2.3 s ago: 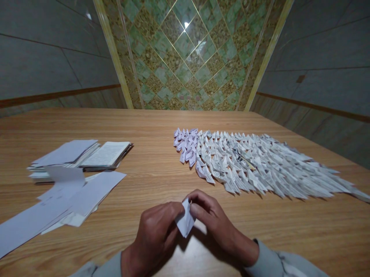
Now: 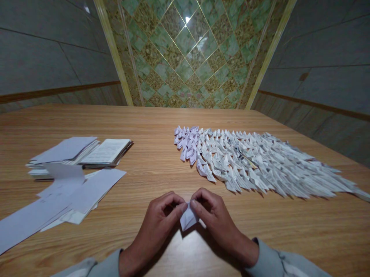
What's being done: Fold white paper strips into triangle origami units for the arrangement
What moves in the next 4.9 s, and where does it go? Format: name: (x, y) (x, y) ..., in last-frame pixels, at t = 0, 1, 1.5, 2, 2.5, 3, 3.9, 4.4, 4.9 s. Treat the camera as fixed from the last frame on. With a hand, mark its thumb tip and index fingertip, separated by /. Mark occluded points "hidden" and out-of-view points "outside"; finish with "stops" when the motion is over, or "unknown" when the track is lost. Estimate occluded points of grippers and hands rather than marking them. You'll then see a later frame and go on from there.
small folded white origami paper: (188, 218) (189, 214) (195, 213) (196, 207) (185, 210) (189, 211) (189, 209) (190, 211) (189, 206)
left hand: (188, 204)/(186, 216) (188, 205)/(184, 214) (192, 214)/(188, 218) (193, 212)/(188, 211) (181, 198)/(181, 193) (190, 209)/(189, 218) (187, 207)/(187, 215) (187, 202)/(184, 215) (190, 209)/(189, 208)

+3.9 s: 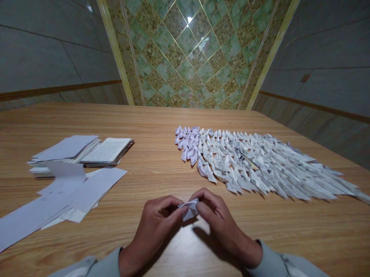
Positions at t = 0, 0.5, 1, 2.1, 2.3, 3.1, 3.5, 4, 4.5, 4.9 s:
small folded white origami paper: (190, 209) (191, 212) (190, 206) (188, 210) (191, 216) (193, 219) (193, 218) (193, 220) (193, 216) (190, 211)
left hand: (188, 207)/(188, 215) (187, 203)/(185, 216) (190, 209)/(189, 209) (182, 205)/(189, 204) (184, 210)/(190, 212) (189, 216)/(185, 223) (189, 213)/(183, 218) (184, 215)/(182, 216) (187, 210)/(188, 206) (191, 213)/(193, 209)
right hand: (193, 201)/(191, 209) (194, 200)/(195, 209) (194, 198)/(195, 204) (194, 210)/(195, 215) (196, 215)/(199, 222) (194, 221)/(199, 225) (198, 215)/(204, 220) (201, 214)/(203, 216) (199, 210)/(202, 214) (198, 207)/(199, 211)

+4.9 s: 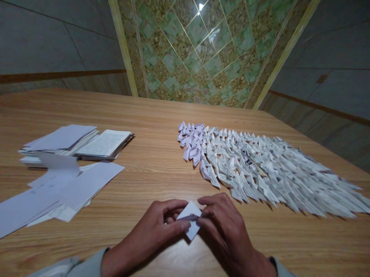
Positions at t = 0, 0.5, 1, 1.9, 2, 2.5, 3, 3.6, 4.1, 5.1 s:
small folded white origami paper: (191, 219) (189, 222) (194, 215) (188, 216) (188, 213) (201, 206) (190, 217) (188, 210) (188, 209) (186, 207)
left hand: (192, 222)/(194, 216) (190, 217)/(190, 233) (188, 214)/(187, 228) (192, 214)/(185, 216) (191, 213)/(186, 213) (185, 219)/(192, 205) (180, 218)/(183, 227) (184, 216)/(181, 222) (180, 212)/(181, 217) (179, 209)/(178, 216)
right hand: (200, 217)/(200, 221) (196, 217)/(197, 219) (201, 208)/(205, 220) (196, 218)/(198, 221) (190, 228)/(197, 221) (207, 211)/(202, 217) (192, 224)/(195, 230) (191, 217)/(193, 220) (193, 211)/(193, 213) (192, 208)/(192, 207)

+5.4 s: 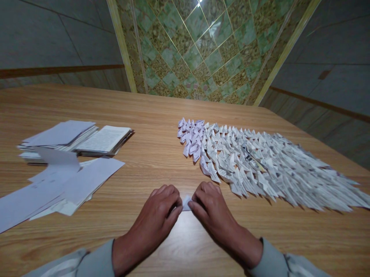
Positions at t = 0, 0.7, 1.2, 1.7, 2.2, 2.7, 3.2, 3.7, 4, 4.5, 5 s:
small folded white origami paper: (187, 204) (187, 201) (184, 201) (186, 204) (185, 207) (188, 212) (190, 208) (185, 199) (185, 199) (186, 205) (187, 206)
left hand: (180, 205)/(179, 212) (182, 206)/(185, 208) (180, 201)/(182, 206) (185, 205)/(184, 212) (185, 205)/(183, 214) (186, 209)/(182, 217) (186, 206)/(181, 213) (186, 199)/(183, 203) (183, 198)/(182, 204) (185, 202)/(183, 207) (190, 214)/(188, 210)
right hand: (190, 203)/(194, 207) (188, 200)/(192, 200) (183, 205)/(185, 203) (185, 204)/(189, 210) (187, 206)/(192, 212) (189, 208)/(192, 216) (196, 201)/(201, 213) (192, 200)/(194, 213) (198, 195)/(197, 209) (183, 210)/(185, 207) (186, 205)/(187, 207)

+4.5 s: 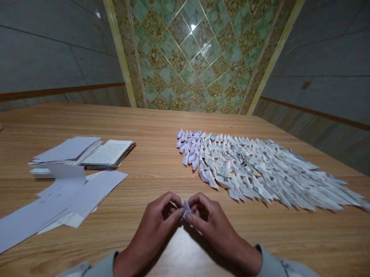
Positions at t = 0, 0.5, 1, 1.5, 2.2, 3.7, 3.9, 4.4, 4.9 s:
small folded white origami paper: (187, 210) (187, 210) (187, 211) (187, 210) (188, 212) (185, 214) (183, 218) (186, 223) (188, 223)
left hand: (186, 208)/(184, 212) (191, 219)/(188, 215) (191, 221)/(190, 216) (191, 219)/(189, 212) (193, 214)/(188, 208) (189, 216)/(190, 224) (189, 219)/(191, 226) (189, 218)/(187, 231) (190, 221)/(187, 228)
right hand: (184, 215)/(186, 213) (187, 209)/(188, 212) (185, 212)/(189, 212) (186, 211)/(189, 212) (189, 208)/(190, 210) (186, 215)/(187, 217) (187, 217)/(189, 220) (188, 216)/(189, 223) (192, 213)/(194, 222)

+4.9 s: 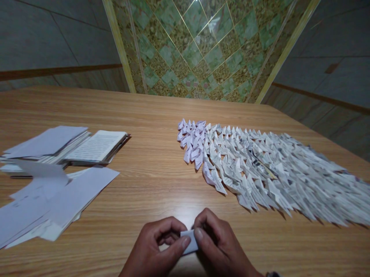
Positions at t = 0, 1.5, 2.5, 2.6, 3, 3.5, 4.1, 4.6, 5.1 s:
small folded white origami paper: (189, 241) (192, 249) (188, 241) (187, 246) (189, 234) (187, 238) (185, 232) (190, 232) (189, 240)
left hand: (191, 238)/(187, 245) (195, 236)/(187, 250) (187, 229)/(181, 241) (187, 230)/(181, 245) (191, 230)/(189, 242) (187, 229)/(186, 237) (187, 226)/(186, 236) (186, 226)/(184, 235) (190, 233)/(187, 244)
right hand: (195, 229)/(197, 239) (190, 233)/(193, 240) (191, 233)/(196, 244) (189, 236)/(193, 246) (193, 228)/(192, 239) (189, 228)/(194, 238) (191, 229)/(191, 234) (196, 224)/(196, 233) (189, 233)/(192, 244)

